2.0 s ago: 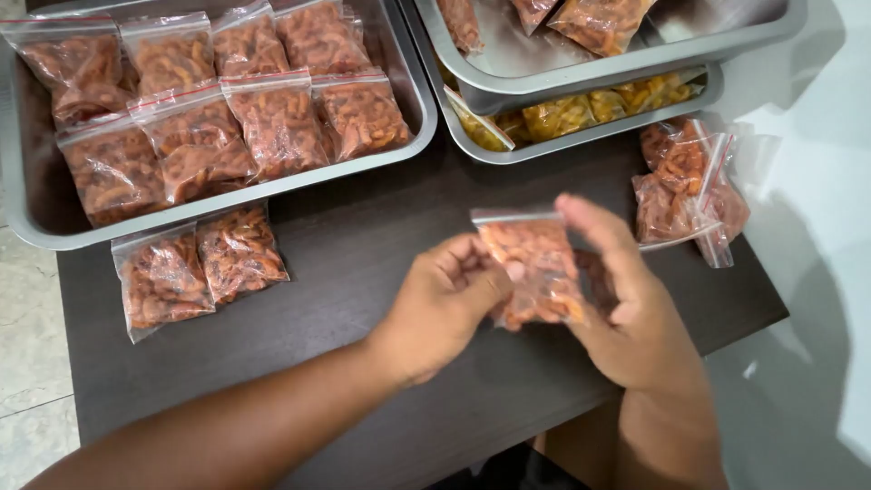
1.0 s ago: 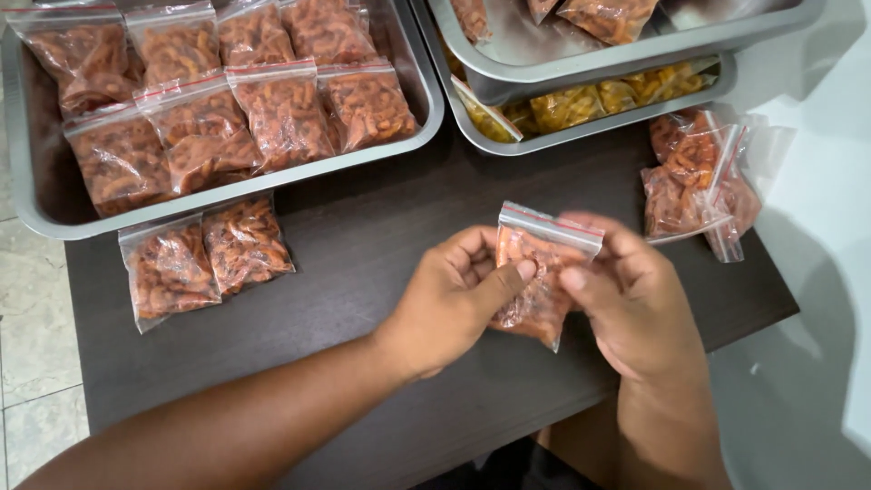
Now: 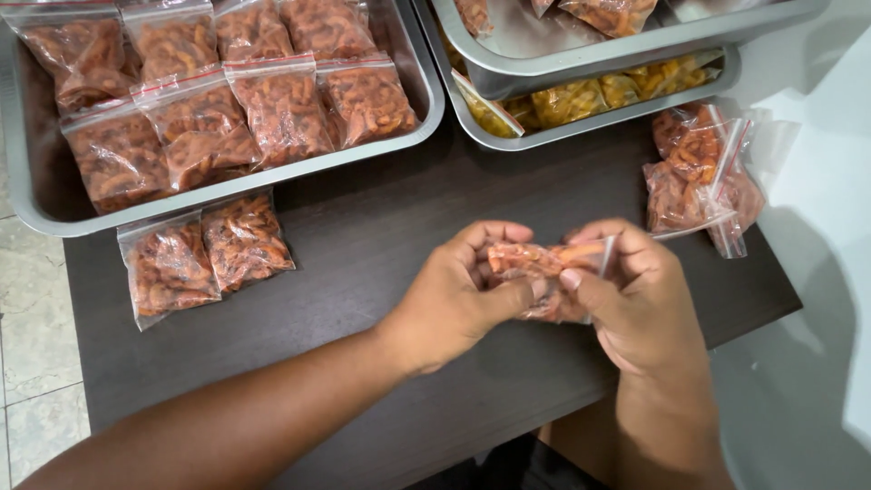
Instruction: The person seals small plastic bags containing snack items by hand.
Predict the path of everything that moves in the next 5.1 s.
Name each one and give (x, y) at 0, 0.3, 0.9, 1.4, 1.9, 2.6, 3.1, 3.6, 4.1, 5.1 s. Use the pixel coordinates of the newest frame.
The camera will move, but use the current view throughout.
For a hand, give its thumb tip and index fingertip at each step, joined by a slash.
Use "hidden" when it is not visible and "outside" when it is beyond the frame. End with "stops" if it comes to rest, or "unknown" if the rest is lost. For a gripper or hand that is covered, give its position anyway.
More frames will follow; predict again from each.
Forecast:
small zip bag of orange snacks: (548, 278) (543, 280) (547, 296) (546, 310) (543, 312) (537, 322) (538, 304) (526, 273) (534, 286) (548, 283)
left hand: (538, 287)/(528, 243) (511, 254)/(522, 252) (525, 260)/(524, 257) (537, 275)/(535, 260) (533, 268)/(533, 249) (543, 284)/(541, 262) (552, 305)/(544, 262) (545, 286)/(530, 241) (536, 272)/(526, 266) (535, 273)/(537, 256)
right hand: (565, 275)/(575, 245) (561, 281)/(570, 261) (560, 274)/(565, 258) (566, 275)/(558, 237) (555, 276)/(564, 261) (549, 278)/(557, 259) (565, 271)/(585, 261) (561, 279)/(571, 264) (564, 281)/(564, 239) (572, 263)/(563, 219)

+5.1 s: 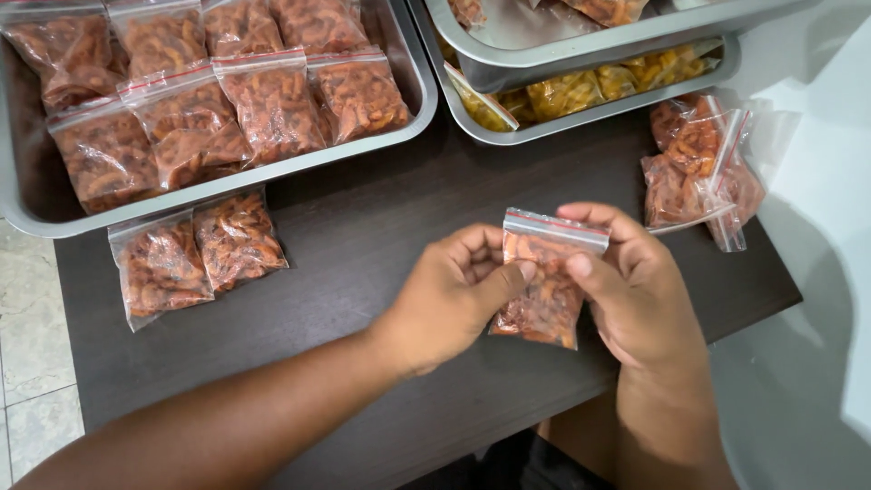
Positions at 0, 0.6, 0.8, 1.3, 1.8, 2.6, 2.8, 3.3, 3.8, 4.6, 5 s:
small zip bag of orange snacks: (546, 279) (546, 277) (542, 274) (539, 303) (542, 281) (542, 253) (537, 258) (554, 264) (538, 292) (539, 283) (537, 298)
left hand: (532, 270)/(534, 252) (527, 266)/(531, 266) (530, 269)/(532, 260) (537, 269)/(533, 274) (546, 297)/(537, 265) (537, 287)/(513, 213) (523, 270)/(513, 223) (525, 269)/(515, 223) (531, 273)/(527, 244) (539, 276)/(530, 268) (550, 307)/(542, 285)
right hand: (569, 259)/(561, 214) (580, 257)/(579, 195) (567, 256)/(582, 203) (557, 262)/(571, 209) (560, 261)/(575, 207) (557, 280)/(587, 196) (548, 290)/(575, 191) (557, 280)/(583, 193) (556, 284)/(578, 199) (586, 260)/(592, 230) (558, 273)/(563, 201)

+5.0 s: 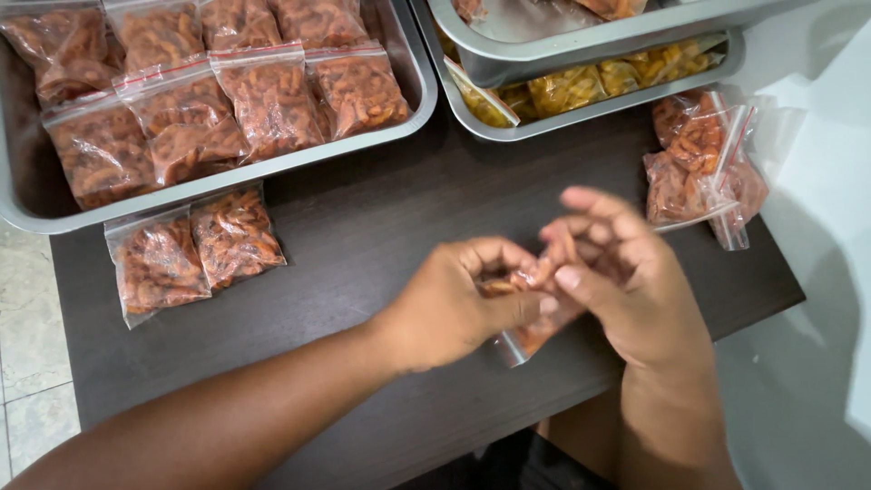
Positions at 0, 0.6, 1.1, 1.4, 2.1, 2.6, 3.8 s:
small zip bag of orange snacks: (536, 297) (529, 264) (544, 268) (538, 281) (532, 252) (529, 276) (360, 219)
left hand: (550, 306)/(542, 284) (527, 260)/(514, 220) (533, 264)/(534, 239) (535, 267)/(548, 244) (535, 288)/(508, 293) (552, 462)/(545, 472) outside
right hand: (558, 272)/(564, 199) (566, 284)/(572, 218) (571, 262)/(564, 232) (561, 268)/(552, 241) (617, 225)/(645, 174) (526, 344)/(510, 279) outside

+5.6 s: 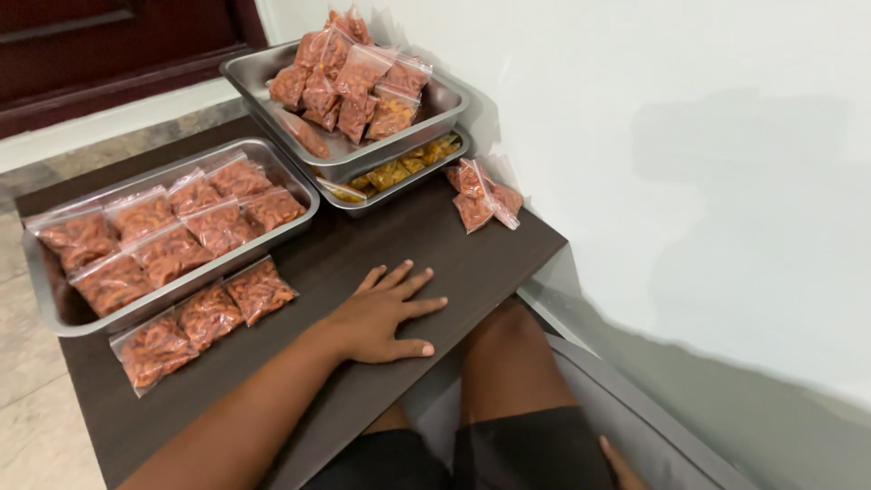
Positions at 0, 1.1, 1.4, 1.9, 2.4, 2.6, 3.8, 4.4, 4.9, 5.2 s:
small zip bag of orange snacks: (474, 211) (462, 208) (433, 246) (413, 274) (399, 251) (394, 247) (391, 262) (383, 247) (394, 249) (392, 255)
small zip bag of orange snacks: (472, 182) (472, 182) (472, 182) (472, 182) (436, 190) (425, 199) stops
left hand: (432, 348)/(442, 302) (433, 277)/(421, 296) (424, 269)/(428, 257) (425, 300)/(412, 287) (394, 266)/(381, 278) (381, 257)/(373, 269) (393, 285)/(387, 265) (388, 264)/(384, 256) (393, 262)/(390, 251) (393, 260)/(394, 259)
right hand: (599, 434)/(571, 449) (440, 251)/(451, 225) (431, 288)/(435, 273) (421, 276)/(420, 251) (416, 252)/(413, 225) (417, 271)/(404, 244) (416, 268)/(414, 249) (401, 270)/(402, 232) (419, 256)/(419, 237) (414, 255)/(417, 232)

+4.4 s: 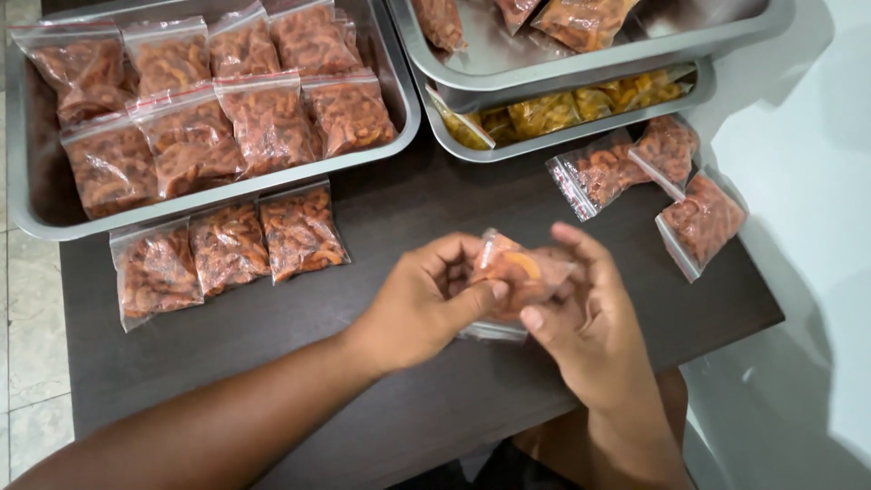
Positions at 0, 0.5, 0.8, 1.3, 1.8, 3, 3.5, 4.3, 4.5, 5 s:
small zip bag of orange snacks: (514, 283) (529, 284) (524, 296) (513, 304) (509, 305) (516, 309) (508, 280) (491, 257) (496, 264) (519, 315)
left hand: (506, 295)/(504, 274) (517, 301)/(514, 263) (518, 296)/(518, 285) (511, 293)/(513, 270) (515, 297)/(516, 287) (505, 302)/(518, 287) (496, 284)/(499, 264) (498, 258)/(489, 221) (500, 264)/(494, 220) (520, 327)/(528, 299)
right hand: (524, 316)/(545, 238) (556, 287)/(565, 250) (551, 289)/(565, 244) (538, 294)/(548, 257) (530, 294)/(541, 250) (557, 321)/(587, 211) (533, 263)/(536, 253) (495, 256)/(492, 251) (499, 263)/(496, 255) (544, 313)/(545, 296)

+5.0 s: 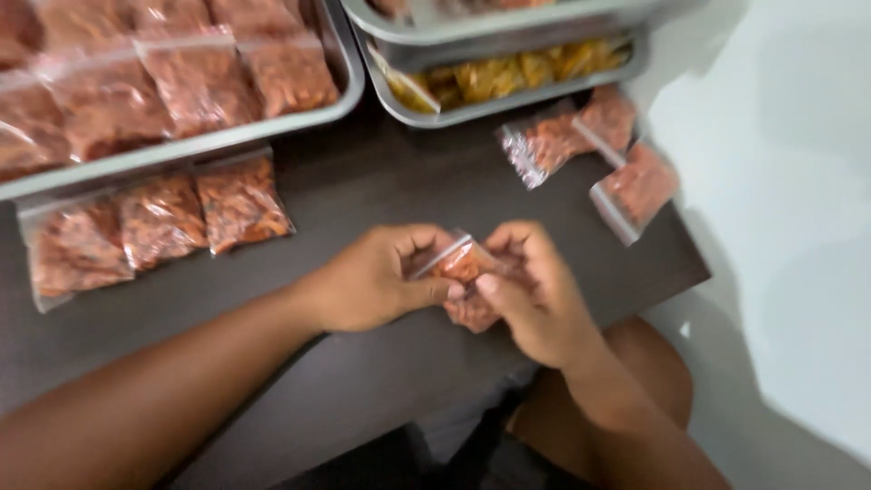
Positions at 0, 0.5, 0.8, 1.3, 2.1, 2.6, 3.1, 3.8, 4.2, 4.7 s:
small zip bag of orange snacks: (465, 280) (477, 258) (474, 260) (479, 266) (487, 282) (486, 276) (485, 281) (508, 272) (520, 275) (500, 261)
left hand: (465, 290)/(472, 265) (468, 289)/(468, 254) (474, 280)/(474, 251) (466, 277)/(469, 255) (471, 294)/(476, 263) (468, 280)/(457, 238) (473, 300)/(473, 265) (480, 303)/(486, 274) (494, 315)/(492, 281) (470, 277)/(474, 259)
right hand: (488, 276)/(489, 262) (493, 265)/(490, 247) (490, 260)/(474, 260) (497, 287)/(487, 245) (501, 289)/(517, 234) (496, 289)/(521, 213) (489, 293)/(503, 244) (535, 251)/(538, 240) (551, 264)/(567, 226) (492, 294)/(495, 247)

